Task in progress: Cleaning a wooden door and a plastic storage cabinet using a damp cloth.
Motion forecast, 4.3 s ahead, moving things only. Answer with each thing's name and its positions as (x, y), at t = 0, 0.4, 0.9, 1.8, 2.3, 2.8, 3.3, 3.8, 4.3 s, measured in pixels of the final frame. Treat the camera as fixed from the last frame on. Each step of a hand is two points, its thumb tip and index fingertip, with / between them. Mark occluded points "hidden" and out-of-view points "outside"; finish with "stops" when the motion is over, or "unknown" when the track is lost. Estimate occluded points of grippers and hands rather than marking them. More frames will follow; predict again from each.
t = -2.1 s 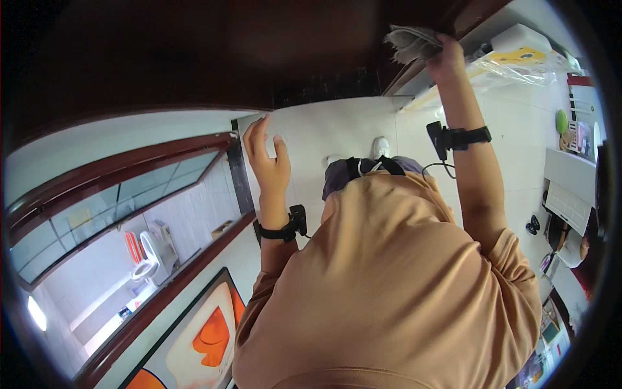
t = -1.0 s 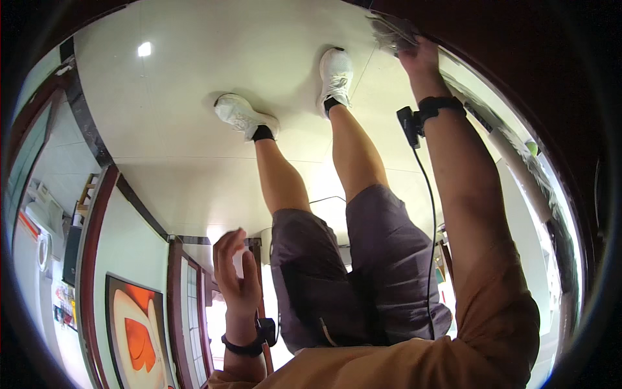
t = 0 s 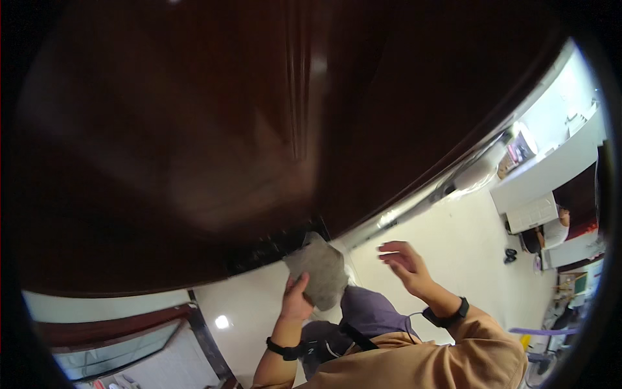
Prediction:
gray cleaning cloth: (319, 269) (437, 106) hidden hidden (410, 108) (372, 146) (344, 174) (412, 109) (339, 189)
left hand: (308, 272)/(310, 256) (457, 157)/(465, 109) unknown
right hand: (392, 264)/(386, 246) (462, 183)/(485, 143) (435, 178)/(472, 136) (435, 188)/(485, 151) (446, 192)/(491, 144) (439, 193)/(479, 143) (435, 197)/(479, 145) (430, 225)/(449, 197) (391, 261)/(388, 246)

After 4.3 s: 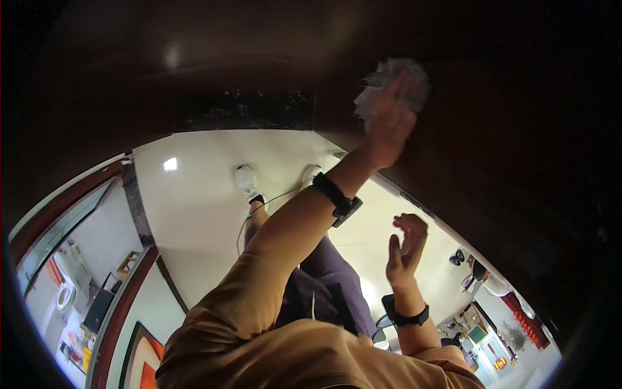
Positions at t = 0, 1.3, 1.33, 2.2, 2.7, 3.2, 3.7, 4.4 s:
gray cleaning cloth: (392, 92) (296, 263) (294, 275) hidden hidden hidden hidden hidden
left hand: (417, 115)/(411, 77) (259, 244)/(284, 225) (255, 262)/(285, 239) unknown
right hand: (393, 236)/(403, 217) (332, 261)/(318, 213) (332, 279)/(307, 227) unknown

